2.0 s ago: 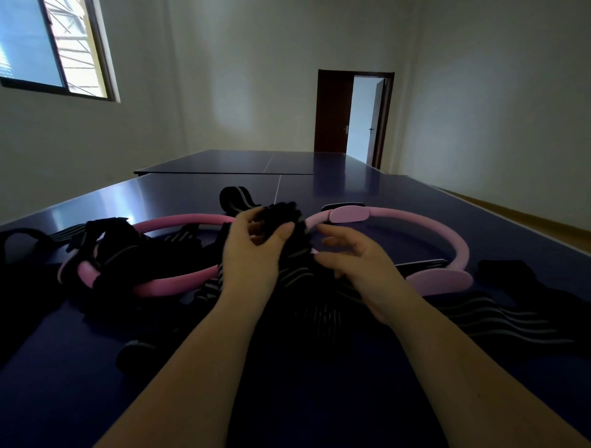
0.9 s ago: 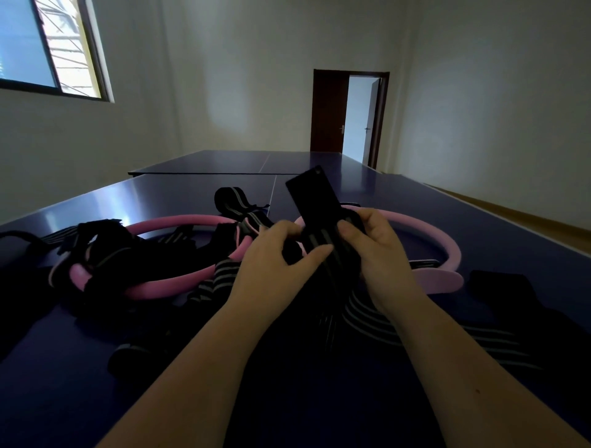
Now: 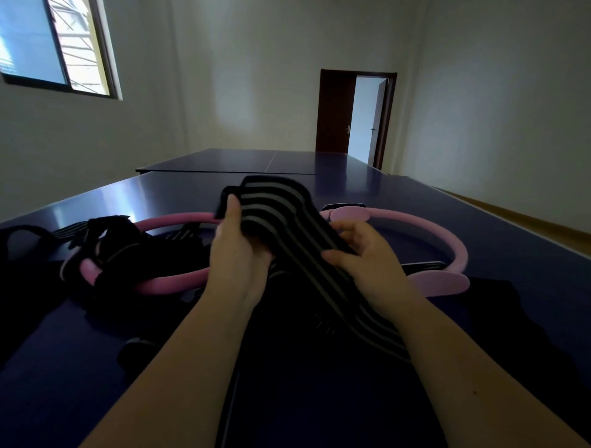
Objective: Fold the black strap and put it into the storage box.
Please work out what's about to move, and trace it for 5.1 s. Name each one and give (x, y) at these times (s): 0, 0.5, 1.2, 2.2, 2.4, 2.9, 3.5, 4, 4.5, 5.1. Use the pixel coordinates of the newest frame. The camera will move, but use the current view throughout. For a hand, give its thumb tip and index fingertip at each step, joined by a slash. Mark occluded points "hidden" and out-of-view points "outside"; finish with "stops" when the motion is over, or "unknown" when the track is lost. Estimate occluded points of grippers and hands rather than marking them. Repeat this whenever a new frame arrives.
black strap with wide grey stripes: (300, 240) (346, 255) (358, 262) (307, 264) (310, 261) (331, 274) (327, 261) (319, 258) (315, 252) (297, 230)
left hand: (237, 196)/(251, 198) (328, 238)/(325, 212) (281, 206)/(329, 217) (275, 208)/(285, 210) (293, 221)/(281, 206) (316, 242)/(316, 233) (315, 231)/(303, 208) (304, 220)/(308, 213) (305, 222)/(306, 211) (273, 217)/(287, 204)
right hand: (322, 253)/(324, 228) (350, 222)/(346, 211) (365, 225)/(358, 212) (330, 219)/(308, 229) (320, 241)/(311, 222) (339, 227)/(330, 235) (343, 230)/(347, 216) (339, 233)/(332, 227) (348, 210)/(316, 222) (338, 242)/(325, 224)

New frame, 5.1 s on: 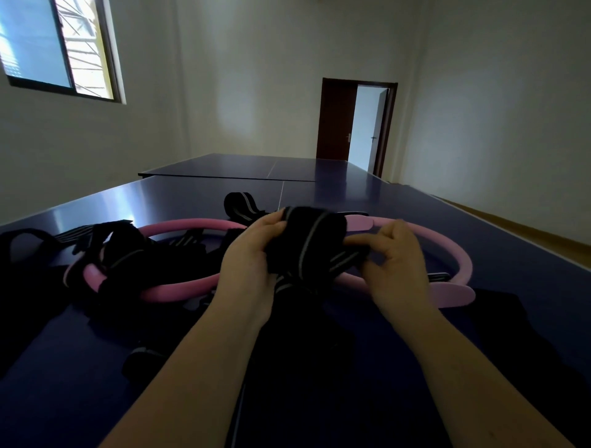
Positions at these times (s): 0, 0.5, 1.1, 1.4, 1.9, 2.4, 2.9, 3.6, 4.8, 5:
black strap with wide grey stripes: (309, 242) (330, 254) (292, 259) (332, 238) (320, 262) (320, 276) (330, 281) (346, 289) hidden hidden
black pinstriped strap: (528, 349) (528, 349) (528, 349) (528, 349) (528, 349) (528, 349) (528, 349) (570, 416) (280, 335) (278, 305)
left hand: (284, 228)/(297, 214) (303, 248)/(294, 231) (267, 236)/(269, 231) (262, 219)/(259, 210) (286, 264)/(285, 252) (291, 245)/(294, 221) (370, 274)/(391, 258) (524, 340)/(530, 339) (271, 235)/(283, 241) (262, 208)/(267, 237)
right hand: (347, 252)/(335, 236) (342, 253)/(339, 228) (291, 278)/(285, 234) (345, 238)/(337, 228) (339, 252)/(342, 261) (340, 258)/(347, 236) (403, 291)/(395, 272) (571, 365)/(569, 362) (317, 249)/(302, 241) (301, 228)/(287, 237)

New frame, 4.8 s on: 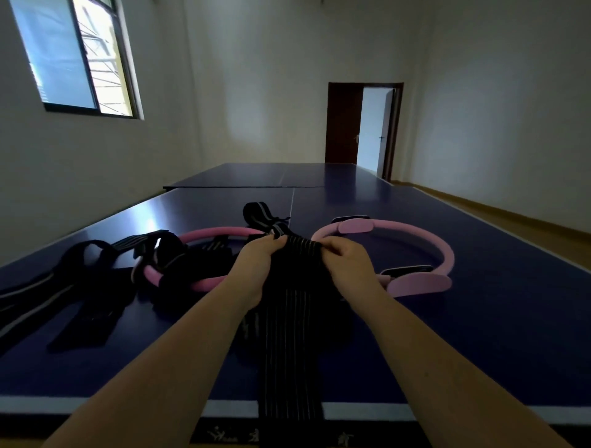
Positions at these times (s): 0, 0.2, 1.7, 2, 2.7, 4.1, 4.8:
black pinstriped strap: (294, 309) (292, 288) (282, 288) (289, 275) (293, 220) (292, 280) (283, 295)
left hand: (285, 239)/(294, 243) (279, 221)/(283, 241) (280, 243)/(286, 244) (282, 223)/(280, 238) (285, 192)/(291, 181) (285, 236)/(299, 247) (268, 256)/(284, 261)
right hand: (318, 248)/(307, 243) (306, 233)/(297, 240) (292, 253)/(281, 246) (305, 240)/(291, 236) (299, 278)/(298, 273) (316, 254)/(290, 248) (305, 271)/(280, 263)

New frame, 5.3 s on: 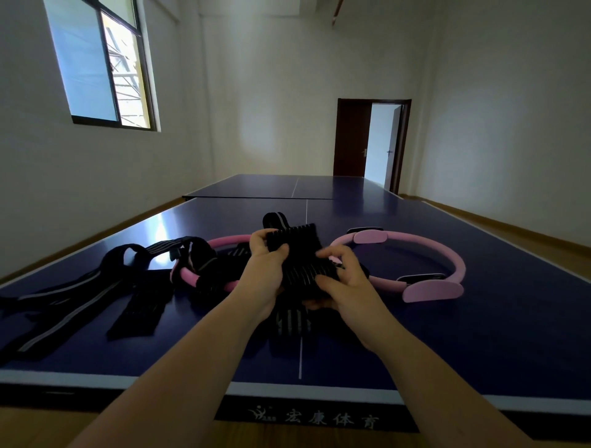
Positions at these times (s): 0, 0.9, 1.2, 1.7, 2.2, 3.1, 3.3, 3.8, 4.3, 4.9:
black pinstriped strap: (301, 261) (318, 271) (320, 273) (309, 287) (319, 282) (373, 306) (395, 335) stops
black pinstriped strap: (216, 275) (216, 275) (216, 275) (216, 275) (216, 275) (216, 275) (216, 275) (216, 275) (217, 278) (223, 265)
left hand: (284, 244)/(283, 231) (311, 263)/(309, 251) (308, 240)/(314, 250) (299, 266)/(312, 261) (310, 263)/(314, 252) (359, 286)/(353, 274) (324, 274)/(329, 273) (294, 267)/(298, 265) (204, 288)/(206, 273) (209, 260)/(200, 250)
right hand: (314, 277)/(312, 257) (335, 264)/(326, 259) (330, 260)/(321, 251) (322, 276)/(310, 272) (331, 272)/(324, 264) (374, 296)/(369, 290) (391, 312)/(390, 317) (328, 279)/(331, 274) (231, 281)/(223, 265) (242, 265)/(224, 257)

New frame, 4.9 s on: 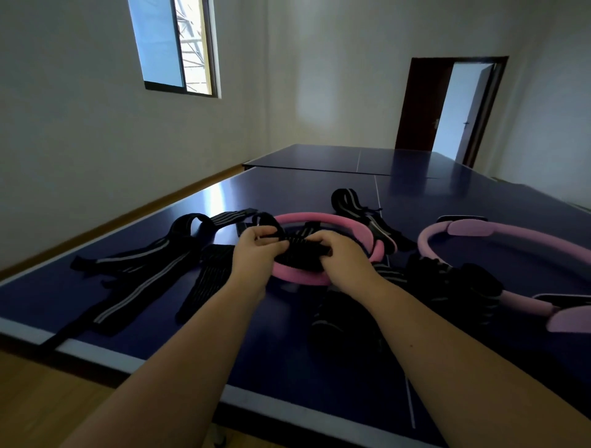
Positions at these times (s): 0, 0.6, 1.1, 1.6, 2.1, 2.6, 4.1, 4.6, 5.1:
black pinstriped strap: (301, 252) (356, 264) (356, 263) (370, 258) (353, 242) (354, 271) (368, 266) (373, 251) (381, 262)
left hand: (286, 246)/(276, 232) (350, 243)/(346, 234) (337, 236)/(338, 224) (348, 247)/(364, 209) (335, 193)/(346, 213) (347, 245)/(378, 217) (345, 226)/(342, 220) (347, 210)/(378, 241) (371, 242)/(390, 243)
right hand: (324, 255)/(304, 243) (387, 261)/(360, 249) (367, 295)/(371, 295) (385, 209)/(353, 229) (351, 227)/(362, 176) (379, 197)/(364, 196) (387, 239)/(365, 228) (386, 255)/(396, 229) (393, 254)/(382, 235)

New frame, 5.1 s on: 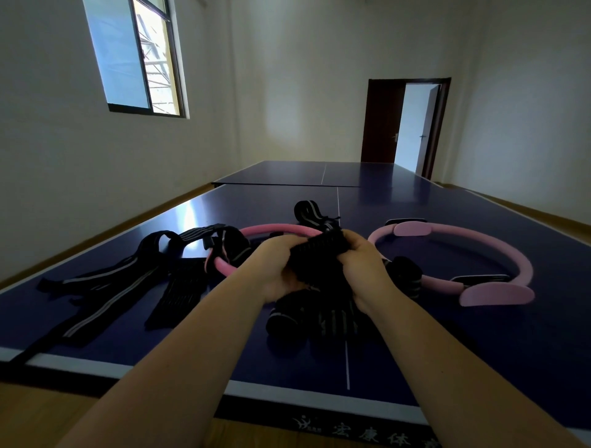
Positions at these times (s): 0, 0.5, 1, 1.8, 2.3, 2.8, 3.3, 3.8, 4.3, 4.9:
black pinstriped strap: (319, 257) (296, 243) (301, 252) (316, 261) (287, 263) (219, 332) (223, 331) (228, 331) stops
black pinstriped strap: (179, 292) (179, 292) (179, 292) (179, 292) (179, 292) (179, 292) (181, 285) (191, 264) (205, 291) (211, 265)
left hand: (309, 241)/(325, 241) (288, 241)/(294, 235) (290, 242)/(298, 242) (308, 253)/(315, 254) (275, 246)/(270, 244) (223, 313)/(211, 331) (175, 300)/(176, 299) (167, 224)/(181, 210) (205, 252)/(205, 267) (191, 238)/(193, 214)
right hand: (329, 250)/(316, 234) (322, 268)/(310, 249) (311, 272)/(305, 271) (314, 252)/(329, 247) (295, 251)/(309, 246) (234, 296)/(220, 294) (217, 307)/(198, 288) (181, 281)/(178, 283) (213, 242)/(206, 244) (232, 230)/(204, 252)

